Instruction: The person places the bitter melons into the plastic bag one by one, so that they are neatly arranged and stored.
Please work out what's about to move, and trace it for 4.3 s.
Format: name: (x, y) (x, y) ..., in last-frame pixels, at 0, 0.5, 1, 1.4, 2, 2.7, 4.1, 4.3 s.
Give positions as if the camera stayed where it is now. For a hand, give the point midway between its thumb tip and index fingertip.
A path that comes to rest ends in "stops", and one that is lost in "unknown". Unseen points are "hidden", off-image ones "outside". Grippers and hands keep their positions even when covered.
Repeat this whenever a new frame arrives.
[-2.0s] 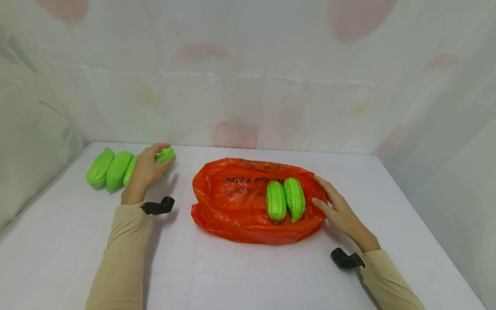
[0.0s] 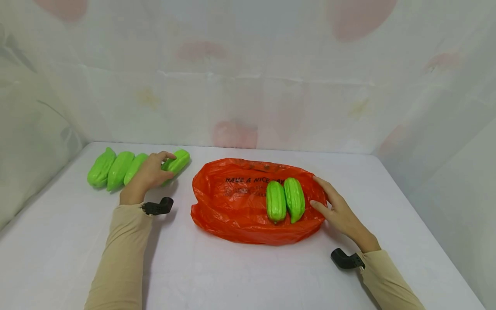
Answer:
green bitter melon: (174, 166) (176, 165) (178, 161) (180, 157) (183, 154) (191, 149) (221, 153) (227, 156)
left hand: (167, 166) (170, 163) (171, 160) (172, 156) (175, 152) (182, 148) (217, 152) (221, 155)

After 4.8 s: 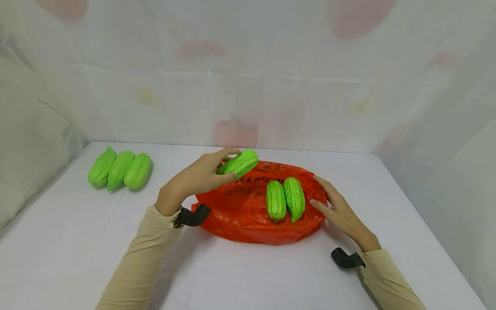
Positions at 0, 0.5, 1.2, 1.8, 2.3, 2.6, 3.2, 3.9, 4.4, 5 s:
green bitter melon: hidden (246, 178) (250, 186) (252, 192) (256, 194) stops

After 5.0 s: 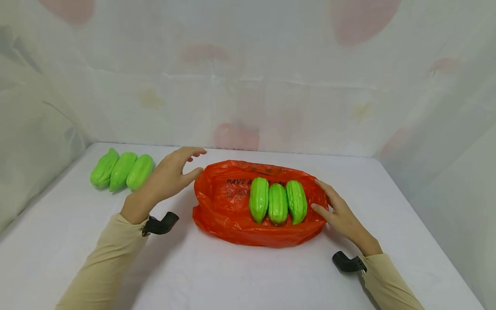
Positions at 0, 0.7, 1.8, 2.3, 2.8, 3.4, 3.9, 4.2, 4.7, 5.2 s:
green bitter melon: (140, 171) hidden (141, 172) (143, 173) (147, 176) (148, 179) (151, 181) (156, 179) (165, 175) (173, 172)
left hand: (197, 161) (171, 156) (143, 163) (142, 167) (146, 168) (148, 173) (151, 174) (155, 172) (166, 168) (174, 165)

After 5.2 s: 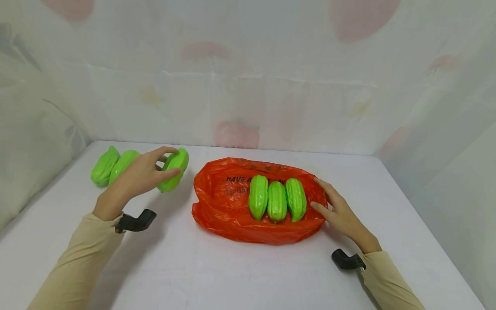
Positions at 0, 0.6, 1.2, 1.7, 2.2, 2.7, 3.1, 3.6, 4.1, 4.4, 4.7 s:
green bitter melon: (173, 170) (185, 169) (199, 169) (215, 170) (230, 177) (237, 187) (240, 191) stops
left hand: (174, 162) (185, 161) (200, 162) (215, 162) (231, 170) (238, 180) (242, 186) (242, 186) (241, 190) stops

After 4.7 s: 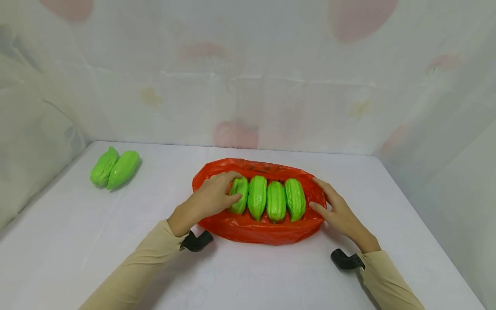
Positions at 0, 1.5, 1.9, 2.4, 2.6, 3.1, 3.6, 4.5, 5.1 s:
left hand: (237, 188) (197, 161) (185, 158) (173, 158) (167, 158) (154, 159) (141, 162) (125, 162) (124, 164)

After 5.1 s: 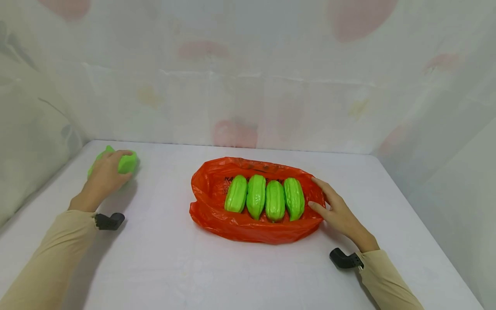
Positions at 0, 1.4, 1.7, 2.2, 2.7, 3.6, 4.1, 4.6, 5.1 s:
green bitter melon: (126, 166) (143, 168) (147, 168) (151, 166) (156, 163) (173, 160) (185, 158) (197, 160) (212, 164)
left hand: (123, 164) (140, 164) (144, 164) (150, 163) (155, 159) (170, 155) (182, 154) (197, 155) (213, 159)

